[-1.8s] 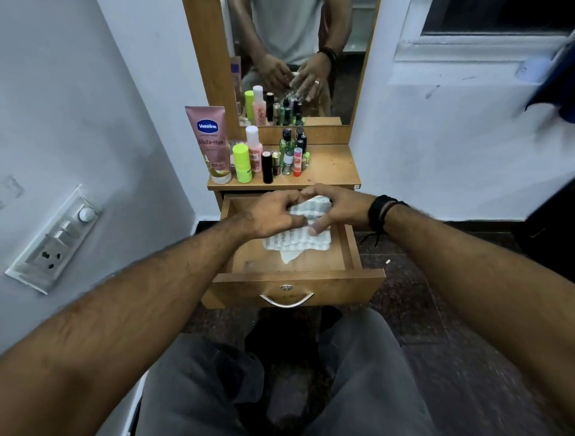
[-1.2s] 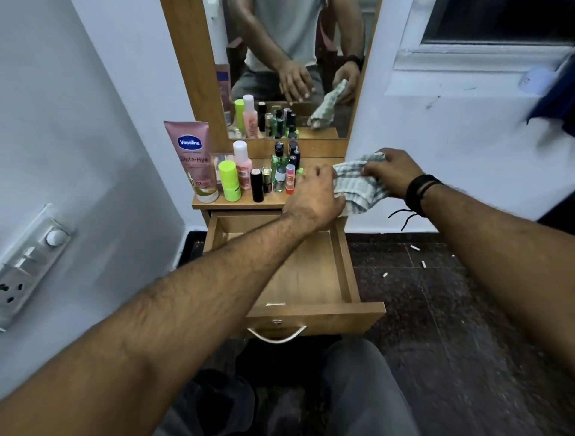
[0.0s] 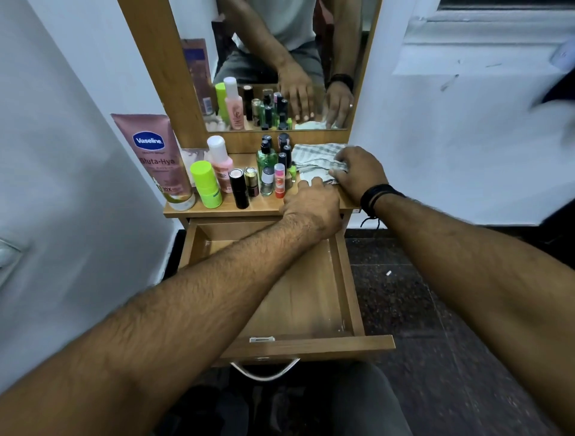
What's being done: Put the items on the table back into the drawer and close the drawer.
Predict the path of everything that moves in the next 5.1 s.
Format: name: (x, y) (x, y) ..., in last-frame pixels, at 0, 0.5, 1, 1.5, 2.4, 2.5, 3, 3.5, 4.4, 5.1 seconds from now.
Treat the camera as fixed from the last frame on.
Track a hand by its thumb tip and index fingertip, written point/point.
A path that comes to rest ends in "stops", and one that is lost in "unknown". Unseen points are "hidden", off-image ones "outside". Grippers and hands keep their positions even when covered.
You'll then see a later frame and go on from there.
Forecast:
striped white and green rag: (319, 162) (319, 170) (317, 184) stops
black lipstick tube: (239, 189) (239, 189) (243, 199) (243, 199) (304, 234) (309, 233) (317, 233) (316, 232) hidden hidden
pink and red lip balm stick: (279, 181) (279, 181) (278, 183) (277, 191) (319, 242) (319, 241) (323, 239) (324, 238) hidden hidden
small gold-capped bottle: (252, 183) (252, 183) (252, 183) (252, 183) (252, 183) (252, 183) (252, 183) (252, 183) hidden (254, 195)
small clear roll-on bottle with pale label: (267, 182) (267, 182) (267, 182) (267, 182) (267, 182) (267, 182) (267, 182) (267, 182) (268, 179) (268, 195)
left hand: (338, 219)/(324, 192) (298, 208)/(293, 190) (226, 190)/(229, 175) (232, 182)/(232, 169) (304, 239)/(303, 227) (310, 237)/(308, 227) (313, 234)/(312, 224) (310, 240)/(312, 223) (243, 193)/(251, 166) (260, 197)/(251, 182)
right hand: (331, 170)/(337, 161) (336, 165)/(343, 152) (275, 172)/(275, 156) (278, 172)/(278, 170) (321, 231)/(322, 233) (323, 229)/(324, 233) (324, 228)/(328, 226) (327, 231)/(329, 226) (267, 187)/(267, 163) (266, 188)/(268, 181)

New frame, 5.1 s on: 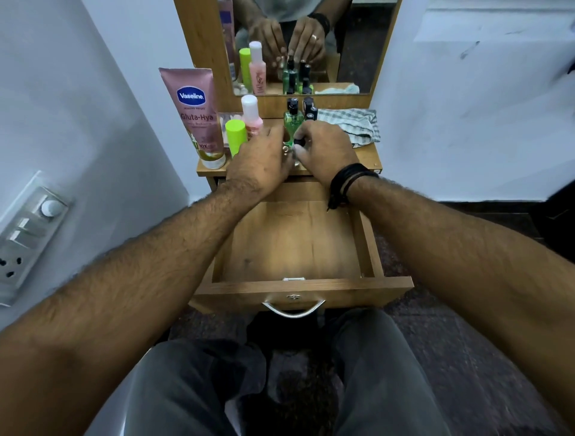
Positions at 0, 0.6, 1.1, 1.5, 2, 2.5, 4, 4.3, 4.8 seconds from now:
small gold-capped bottle: (286, 151) (331, 203) (338, 202) stops
small clear roll-on bottle with pale label: (297, 153) (341, 206) (345, 205) (344, 205) (345, 204) (345, 204) hidden hidden hidden
green glass bottle with black cap: (292, 120) (292, 120) (292, 120) (292, 120) (292, 120) (303, 123) (313, 194) (326, 215) (333, 212)
beige nail polish bottle: (314, 137) (314, 137) (314, 137) (314, 137) (314, 137) (311, 133) (337, 207) (345, 216) (345, 214)
left hand: (291, 153)/(282, 140) (332, 204)/(328, 196) (337, 202)/(333, 192) (337, 204)/(330, 193) (314, 164)/(308, 154) (293, 127)/(298, 103) (316, 177)/(313, 164) (326, 203)/(322, 186) (327, 204)/(326, 188)
right hand: (297, 144)/(298, 139) (343, 204)/(342, 199) (343, 199)/(347, 197) (343, 199)/(350, 198) (333, 164)/(335, 160) (307, 125)/(306, 105) (339, 182)/(339, 178) (350, 200)/(347, 196) (345, 200)/(346, 198)

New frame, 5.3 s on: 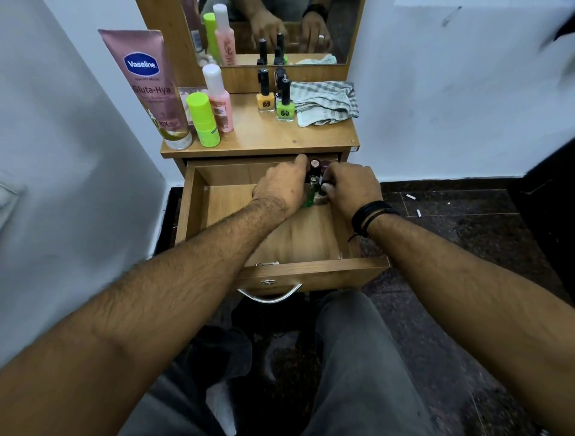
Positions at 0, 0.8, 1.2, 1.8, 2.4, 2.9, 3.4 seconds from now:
orange nail polish bottle: (265, 99) (268, 102) (270, 103) (283, 151) (298, 205) (309, 205) (309, 207)
lime green nail polish bottle: (285, 108) (283, 107) (281, 108) (285, 110) (326, 201) (322, 203) (322, 204)
left hand: (304, 185)/(301, 167) (261, 75)/(264, 67) (260, 87)/(258, 78) (266, 76)/(269, 57) (302, 179)/(299, 173) (307, 194)/(303, 185) (305, 197)/(306, 183)
right hand: (322, 183)/(327, 179) (283, 88)/(280, 67) (281, 88)/(279, 81) (290, 81)/(289, 79) (329, 176)/(326, 177) (327, 189)/(326, 185) (324, 190)/(328, 188)

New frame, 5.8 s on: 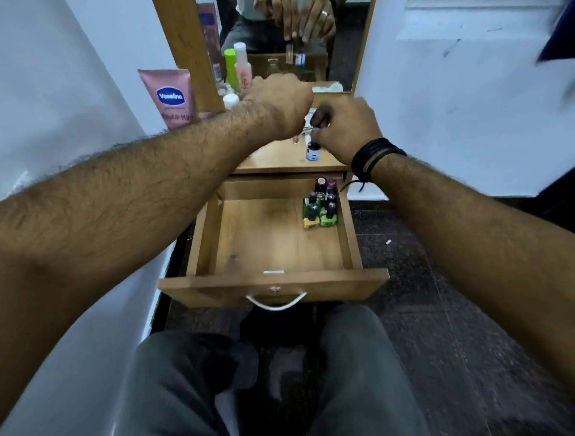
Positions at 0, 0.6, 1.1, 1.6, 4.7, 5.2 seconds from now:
slim brown lip gloss tube: (296, 137) (318, 235) hidden hidden hidden hidden
small dark bottle with white-blue label: (313, 150) (332, 236) (328, 232) (327, 232) hidden hidden
copper-brown cosmetic bottle with dark cap: (290, 113) (290, 113) (290, 113) (290, 113) (318, 237) (318, 239)
pink bottle with white cap: (231, 103) (231, 103) (231, 103) (231, 103) hidden (288, 243)
left hand: (294, 116)/(290, 115) (312, 226)/(315, 218) (308, 223)/(312, 217) (303, 222)/(311, 213) unknown
right hand: (319, 127)/(315, 124) (334, 222)/(335, 219) (332, 215)/(332, 218) (330, 219)/(333, 218) (324, 230)/(323, 227) (320, 232)/(322, 228)

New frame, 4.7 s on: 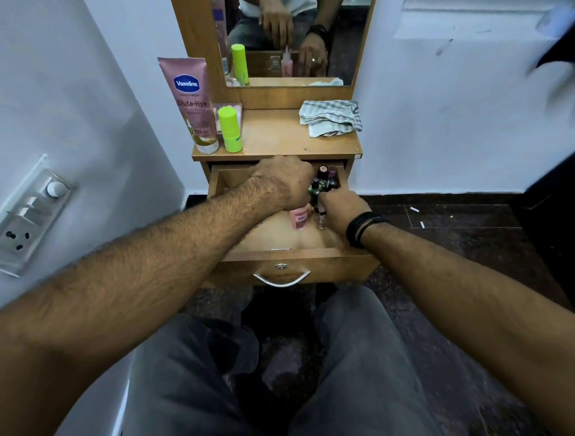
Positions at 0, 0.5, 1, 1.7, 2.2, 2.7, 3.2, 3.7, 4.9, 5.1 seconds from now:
pink bottle with white cap: hidden (296, 219) (301, 234) (311, 246) stops
neon green deodorant stick: (230, 129) (230, 129) (230, 129) (230, 129) (230, 129) (237, 147) (237, 146) (267, 180) (294, 190) (295, 190)
right hand: (327, 213)/(325, 210) (323, 215)/(325, 211) (319, 219)/(321, 218) (329, 241)/(328, 225) (317, 213)/(314, 209) (259, 164)/(260, 157) (258, 156)/(259, 140) (268, 191)/(269, 178) (284, 194)/(286, 209) (286, 193)/(288, 210)

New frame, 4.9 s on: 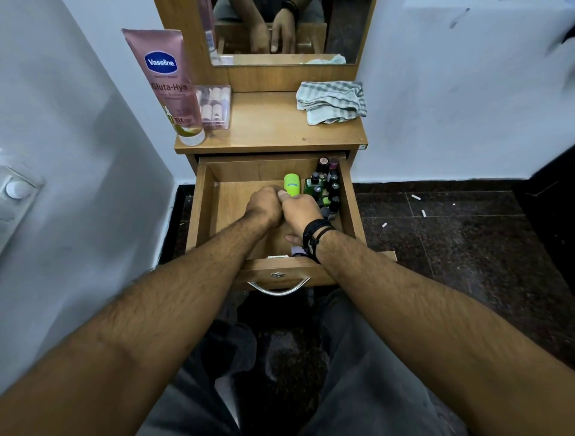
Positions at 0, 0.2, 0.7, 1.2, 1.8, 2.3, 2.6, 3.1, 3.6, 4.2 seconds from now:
neon green deodorant stick: (292, 187) (293, 187) (292, 184) (284, 204) stops
pink Vaseline lotion tube: (171, 87) (171, 87) (171, 87) (171, 87) (181, 102) (237, 149) (248, 208) (255, 236) stops
left hand: (283, 201)/(290, 198) (285, 199)/(289, 198) (272, 199)/(279, 198) (205, 122)/(215, 111) (172, 82)/(165, 32) (211, 118)/(201, 110) (221, 208)/(215, 196) (243, 237)/(238, 227) (241, 230)/(234, 211) (202, 137)/(188, 115)
right hand: (280, 190)/(282, 206) (282, 190)/(285, 207) (275, 190)/(270, 195) (206, 111)/(204, 126) (229, 144)/(229, 144) (248, 193)/(256, 144) (276, 226)/(264, 198) (271, 243)/(260, 224) (254, 227)/(252, 199) (212, 146)/(219, 109)

